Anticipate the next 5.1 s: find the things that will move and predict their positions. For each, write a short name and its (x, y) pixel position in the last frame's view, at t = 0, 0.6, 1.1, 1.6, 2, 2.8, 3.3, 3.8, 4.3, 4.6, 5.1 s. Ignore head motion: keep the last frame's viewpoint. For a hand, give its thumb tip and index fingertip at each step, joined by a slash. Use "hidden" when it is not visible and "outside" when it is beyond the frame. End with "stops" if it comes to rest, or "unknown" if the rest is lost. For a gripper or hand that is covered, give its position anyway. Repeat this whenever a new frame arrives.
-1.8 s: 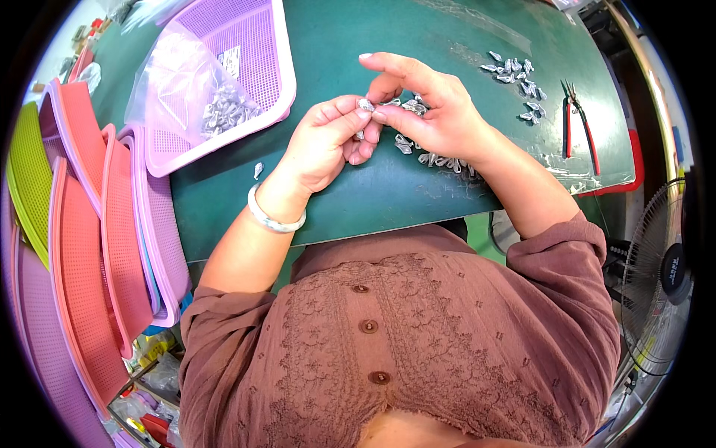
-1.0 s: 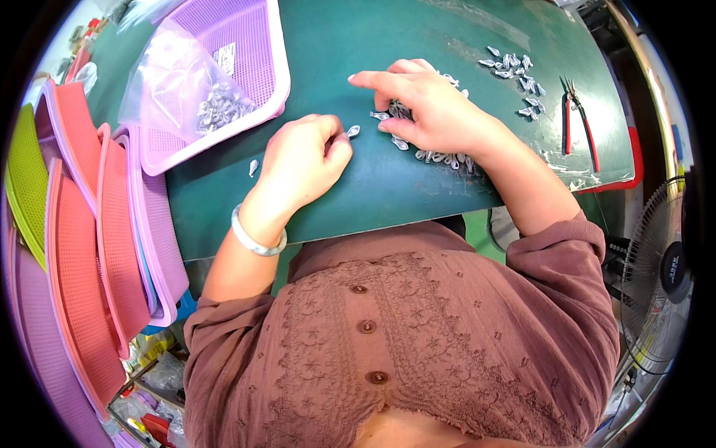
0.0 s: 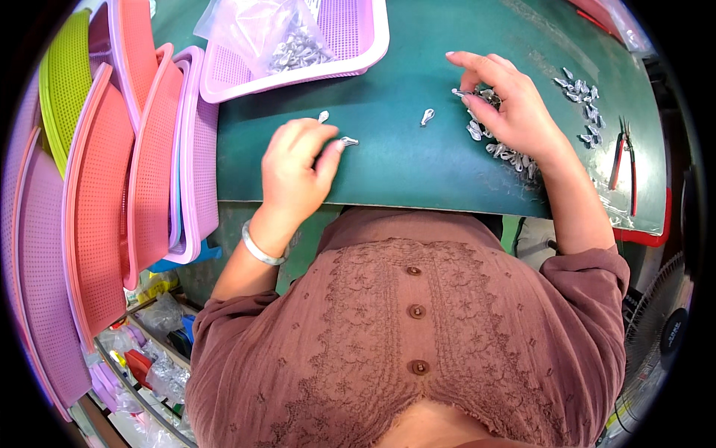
small silver teardrop piece: (459, 93) (459, 93) (459, 93) (462, 92) (465, 85) (475, 73) (468, 69) (466, 74) (428, 86) hidden hidden
left hand: (333, 143)/(331, 131) (320, 112)/(321, 114) (304, 110)/(315, 110) (320, 118)/(325, 120) (375, 119)/(376, 106) (469, 74)/(466, 70) (455, 67)/(460, 69) (450, 68)/(463, 74) (435, 64)/(445, 66) (455, 79)/(456, 74) (466, 80)/(465, 75)
right hand: (474, 96)/(454, 60) (476, 96)/(454, 59) (476, 95)/(454, 57) (477, 96)/(457, 57) (475, 86)/(459, 43) (479, 76)/(470, 35) (478, 77)/(472, 33) (481, 79)/(469, 36) (474, 88)/(462, 58) (477, 81)/(465, 46) (482, 77)/(465, 43)

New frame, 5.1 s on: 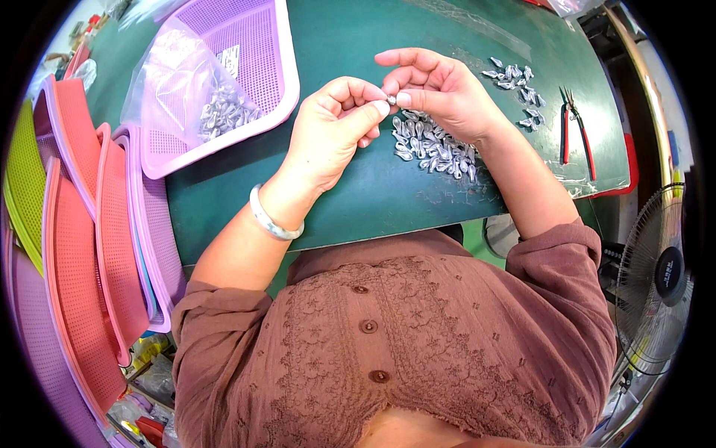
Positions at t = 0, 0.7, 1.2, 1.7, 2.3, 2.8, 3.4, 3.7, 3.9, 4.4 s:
small silver teardrop piece: (392, 100) (393, 97) (385, 96) (383, 92) (382, 94) (387, 91) (386, 96) (384, 98) (367, 95) (377, 100)
left hand: (385, 105)/(383, 99) (384, 100)/(384, 101) (372, 94)/(381, 104) (371, 93)/(380, 104) (372, 96)/(380, 97) (377, 96)/(379, 93) (386, 108)/(380, 97) (388, 110)/(380, 99) (374, 101)/(367, 97) (382, 106)/(374, 99)
right hand: (401, 96)/(379, 65) (401, 96)/(381, 62) (396, 96)/(383, 57) (400, 95)/(386, 51) (397, 102)/(385, 51) (397, 99)/(381, 55) (397, 102)/(380, 58) (398, 103)/(380, 62) (401, 103)/(379, 64) (403, 115)/(375, 94)

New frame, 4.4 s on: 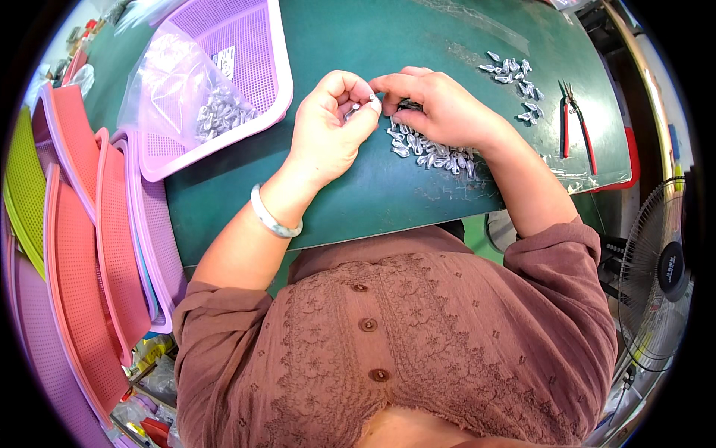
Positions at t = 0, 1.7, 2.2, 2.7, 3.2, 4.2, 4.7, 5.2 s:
right hand: (400, 112)/(371, 91) (394, 95)/(381, 55) (395, 97)/(381, 49) (393, 103)/(376, 59) (399, 96)/(379, 55) (403, 112)/(374, 100) (398, 89)/(381, 63) (393, 93)/(373, 67)

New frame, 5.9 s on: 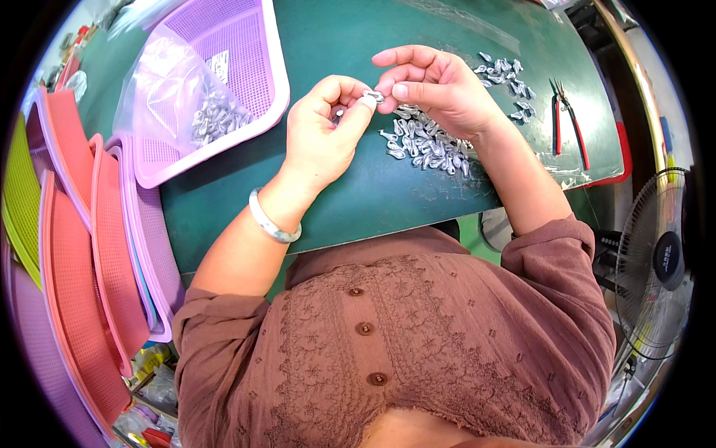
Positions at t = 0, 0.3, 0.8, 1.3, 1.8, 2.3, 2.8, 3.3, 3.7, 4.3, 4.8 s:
small silver teardrop piece: (374, 96) (376, 97) (374, 93) (377, 91) (377, 95) (373, 96) (339, 124) hidden hidden hidden hidden
small silver teardrop piece: (387, 136) (387, 136) (387, 136) (387, 136) (387, 136) (387, 136) (387, 135) (377, 118) (378, 103) stops
left hand: (370, 99)/(371, 95) (373, 98)/(374, 97) (366, 99)/(375, 101) (374, 99)/(379, 92) (372, 100)/(380, 91) (362, 90)/(375, 100) (348, 98)/(355, 94) (350, 97)/(357, 94) (373, 103)/(372, 99) (379, 113)/(375, 105) (381, 111)/(375, 105)
right hand: (397, 88)/(376, 64) (388, 103)/(372, 64) (386, 97)/(376, 57) (389, 95)/(382, 52) (391, 99)/(381, 51) (388, 98)/(376, 53) (398, 127)/(368, 102) (396, 116)/(367, 80) (389, 109)/(371, 60) (387, 111)/(366, 60) (394, 112)/(368, 59)

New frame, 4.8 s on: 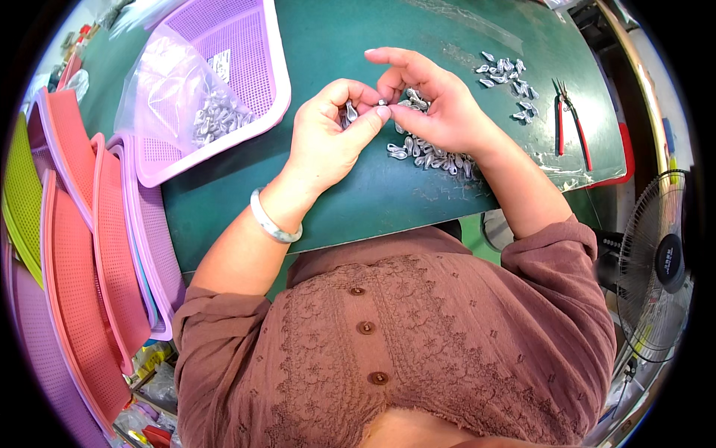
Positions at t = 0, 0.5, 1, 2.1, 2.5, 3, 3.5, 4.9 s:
small silver teardrop piece: hidden hidden hidden hidden hidden hidden (392, 121) (379, 100)
left hand: (383, 111)/(378, 104) (375, 106)/(374, 112) (364, 92)/(371, 101) (367, 96)/(376, 100) (365, 95)/(371, 89) (356, 92)/(365, 86) (354, 97)/(361, 91) (379, 108)/(377, 102)
right hand: (396, 112)/(370, 58) (396, 113)/(364, 65) (392, 105)/(375, 51) (392, 106)/(374, 51) (392, 106)/(375, 51) (394, 103)/(377, 52) (406, 117)/(372, 88) (389, 108)/(371, 57)

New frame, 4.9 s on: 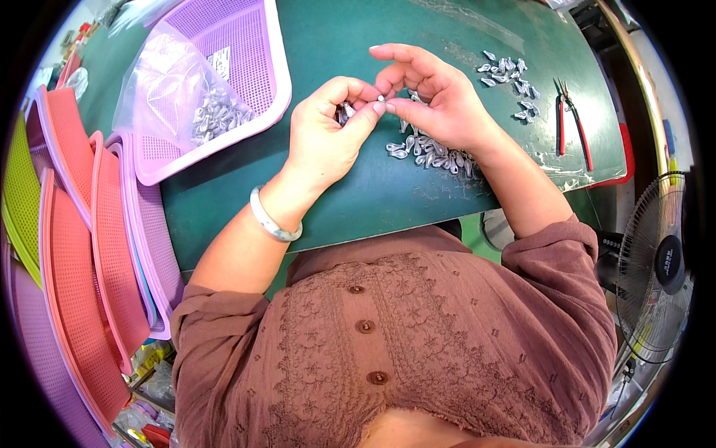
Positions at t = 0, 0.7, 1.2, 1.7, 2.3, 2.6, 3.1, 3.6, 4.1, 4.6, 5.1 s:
small silver teardrop piece: (380, 99) (380, 99) (385, 96) (383, 96) (379, 97) (380, 98) (380, 94) (382, 93) (376, 90) (354, 104) hidden
left hand: (381, 107)/(378, 100) (381, 107)/(377, 102) (376, 103)/(374, 98) (374, 97)/(377, 106) (371, 96)/(380, 101) (373, 99)/(381, 102) (374, 98)/(377, 96) (379, 105)/(379, 97) (373, 99)/(372, 90) (343, 91)/(355, 82) (357, 94)/(365, 93)
right hand: (391, 106)/(372, 55) (391, 107)/(372, 56) (396, 102)/(379, 47) (394, 102)/(379, 41) (393, 104)/(381, 42) (391, 102)/(381, 46) (393, 102)/(380, 43) (393, 100)/(383, 41) (404, 88)/(392, 33) (414, 105)/(380, 76) (405, 104)/(378, 85)

